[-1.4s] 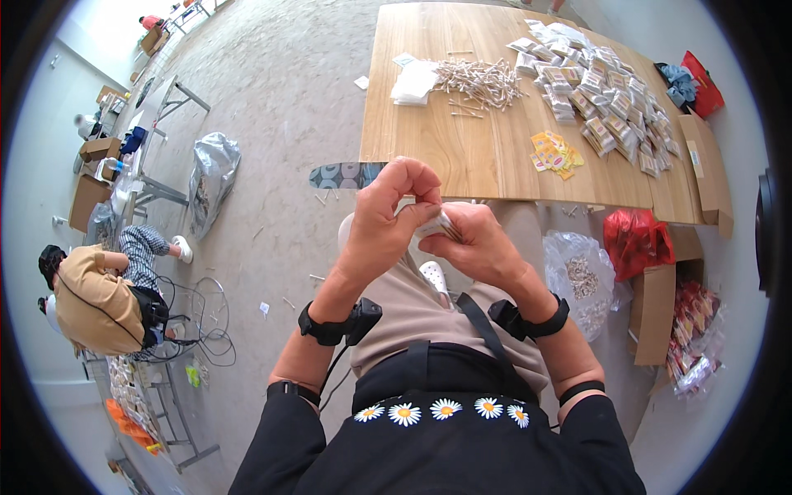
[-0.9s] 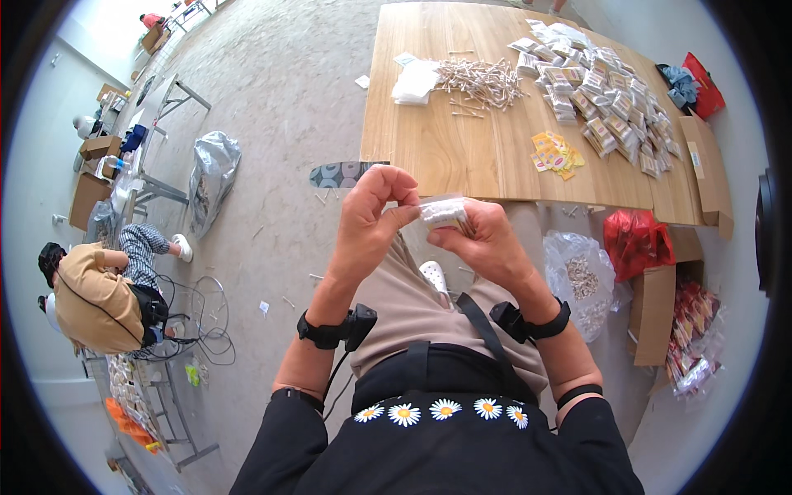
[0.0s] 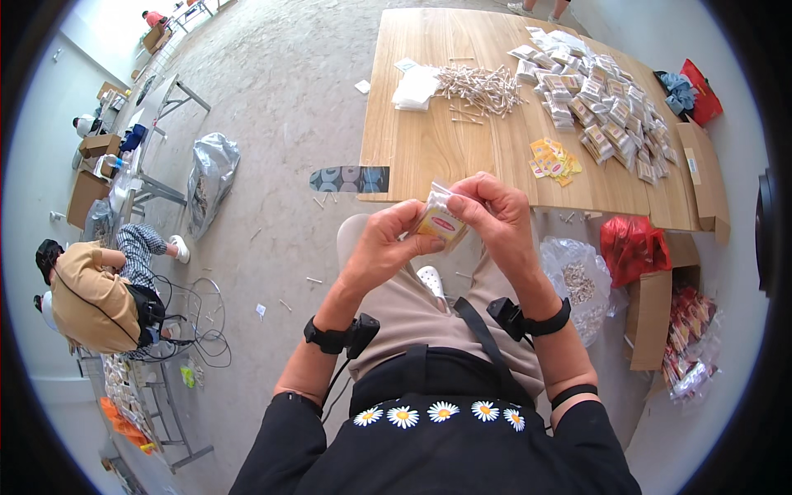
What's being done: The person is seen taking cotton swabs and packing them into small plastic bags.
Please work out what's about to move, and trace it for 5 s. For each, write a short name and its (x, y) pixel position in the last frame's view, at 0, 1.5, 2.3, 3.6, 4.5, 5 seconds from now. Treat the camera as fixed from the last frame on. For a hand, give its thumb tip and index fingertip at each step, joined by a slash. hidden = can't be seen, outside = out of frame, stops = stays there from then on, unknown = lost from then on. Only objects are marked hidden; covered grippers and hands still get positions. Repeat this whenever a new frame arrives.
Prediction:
small clear packet of cotton swabs: (439, 220) (488, 166) (477, 182) (432, 202) (443, 212) (441, 215)
left hand: (441, 245)/(439, 226) (414, 259)/(413, 252) (432, 255)/(430, 247) (438, 213)/(446, 204) (451, 229)/(461, 222) (450, 231)/(458, 224)
right hand: (451, 204)/(451, 197) (488, 149)/(495, 147) (476, 166)/(480, 170) (458, 191)/(460, 189) (442, 180)/(430, 188) (442, 191)/(438, 199)

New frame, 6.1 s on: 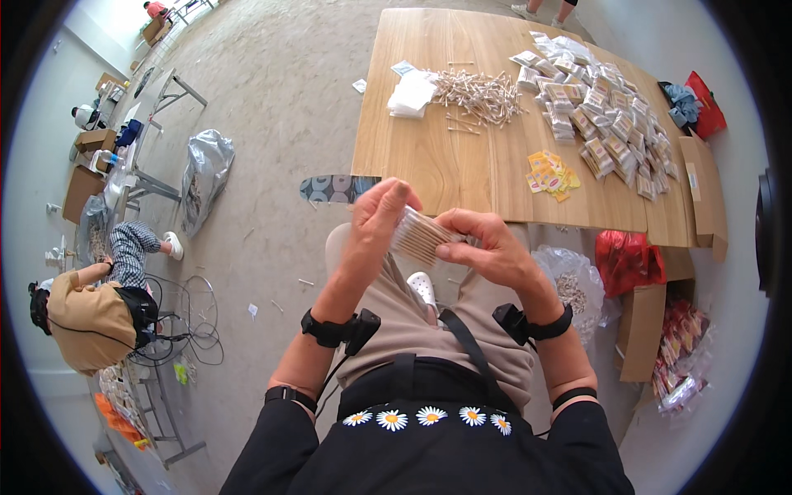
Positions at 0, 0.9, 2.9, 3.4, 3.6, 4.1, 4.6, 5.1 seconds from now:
small clear packet of cotton swabs: (423, 236) (431, 243) (441, 221) (437, 222) (441, 225) (442, 239) (488, 194) (485, 179)
left hand: (400, 185)/(415, 210) (414, 181)/(429, 213) (448, 235)/(446, 219) (446, 243)/(453, 227) (447, 245)/(453, 236) (452, 255)/(455, 248) (407, 265)/(406, 260) (417, 266)/(418, 260)
right hand: (441, 254)/(432, 237) (444, 198)/(441, 214) (484, 183)/(473, 197) (451, 201)/(456, 202) (454, 204)/(431, 182) (447, 214)/(442, 220) (494, 172)/(502, 174) (483, 168)/(487, 166)

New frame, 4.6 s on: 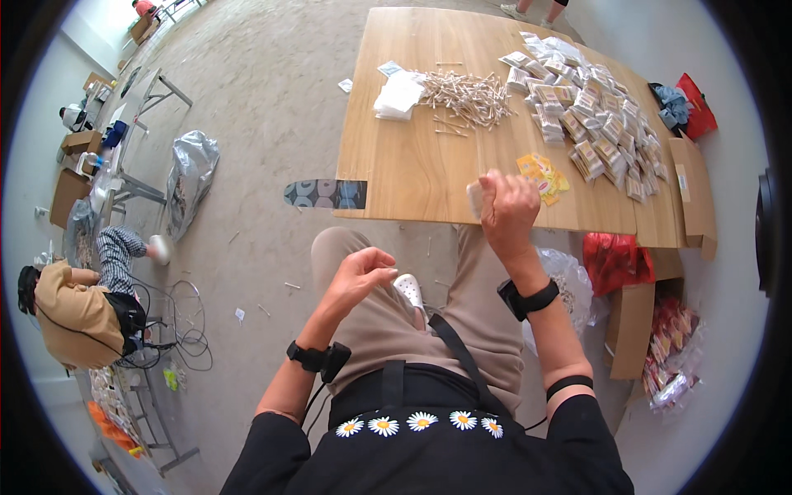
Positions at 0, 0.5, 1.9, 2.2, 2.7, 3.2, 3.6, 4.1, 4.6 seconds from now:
small clear packet of cotton swabs: (476, 199) (471, 183) (455, 183) (437, 225) (439, 236) (440, 237) (441, 231) (436, 240) (519, 220)
left hand: (394, 271)/(393, 265) (404, 271)/(405, 265) (388, 237)/(391, 221) (401, 219)/(415, 203) (404, 230)/(416, 227) (400, 223)/(413, 219) (447, 266)/(431, 201) (419, 249)/(421, 237) (397, 266)/(396, 258)
right hand: (483, 176)/(491, 178) (471, 172)/(475, 169) (482, 156)/(465, 168) (463, 186)/(435, 194) (470, 194)/(435, 210) (463, 197)/(437, 207) (468, 194)/(448, 201) (454, 213)/(435, 226) (531, 212)/(522, 221)

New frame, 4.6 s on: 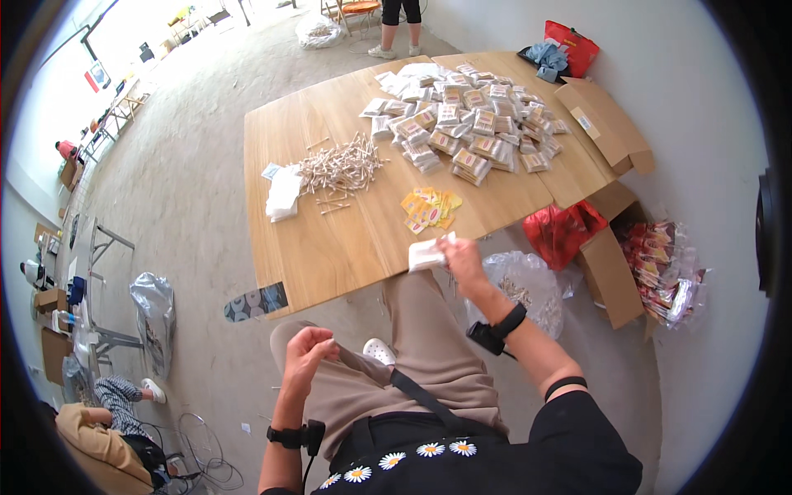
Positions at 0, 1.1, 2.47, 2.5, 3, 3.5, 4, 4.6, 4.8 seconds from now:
small clear packet of cotton swabs: (428, 254) (471, 150) stops
large translucent plastic bag of cotton swabs: (520, 293) (520, 293) (520, 293) (520, 293) (520, 293) (523, 286) (533, 286) (545, 280) (561, 275)
left hand: (332, 341)/(331, 335) (318, 365)/(315, 360) (300, 373)/(295, 357) (299, 373)/(295, 357) (303, 363)/(297, 352) (308, 356)/(301, 347) (336, 354)/(334, 343) (405, 320)/(407, 305) (460, 297)/(462, 277)
right hand: (438, 240)/(435, 252) (412, 278)/(408, 254) (433, 292)/(435, 264) (444, 291)/(448, 266) (515, 323)/(529, 305) (550, 276)/(555, 274) (592, 263)/(587, 264) (625, 240)/(619, 234) (658, 222)/(652, 210)

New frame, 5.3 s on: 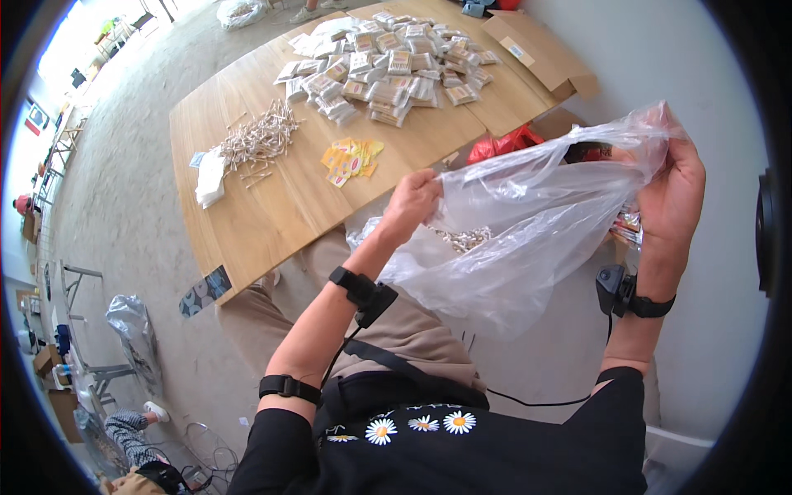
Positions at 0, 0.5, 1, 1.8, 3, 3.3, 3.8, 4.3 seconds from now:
large translucent plastic bag of cotton swabs: (495, 240) (480, 247) (451, 251) (438, 257) (416, 257) (421, 265) (399, 267) (395, 257)
left hand: (445, 185)/(449, 190) (445, 237)/(438, 236) (389, 149)/(396, 194) (429, 242)/(390, 175) (339, 161)/(333, 147) (437, 232)/(415, 152) (360, 182)/(369, 177) (310, 201)/(314, 193)
right hand: (671, 121)/(650, 106) (640, 138)/(631, 123) (549, 173)/(529, 130) (415, 146)/(400, 153) (446, 169)/(447, 182) (433, 169)/(432, 183) (386, 182)/(381, 175) (435, 218)/(421, 158)

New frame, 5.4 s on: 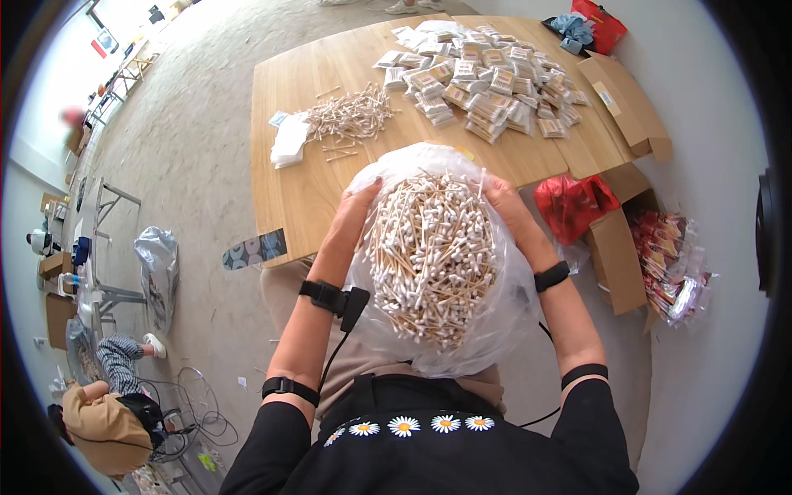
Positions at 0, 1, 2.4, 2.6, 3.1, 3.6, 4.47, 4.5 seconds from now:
large translucent plastic bag of cotton swabs: (433, 260) (443, 261) (448, 259) (445, 258) (446, 263) (312, 168) (295, 62) (299, 64)
left hand: (381, 182)/(389, 178) (376, 218)/(388, 228) (396, 274)/(379, 238) (403, 279)/(398, 251) (412, 271)/(412, 244) (258, 150)/(271, 133) (280, 56)/(282, 27) (284, 62)/(287, 32)
right hand: (469, 184)/(460, 179) (493, 212)/(482, 215) (507, 242)/(495, 229) (500, 250)/(492, 234) (503, 263)/(488, 237) (372, 158)/(366, 134) (300, 78)/(301, 69) (302, 80)/(302, 73)

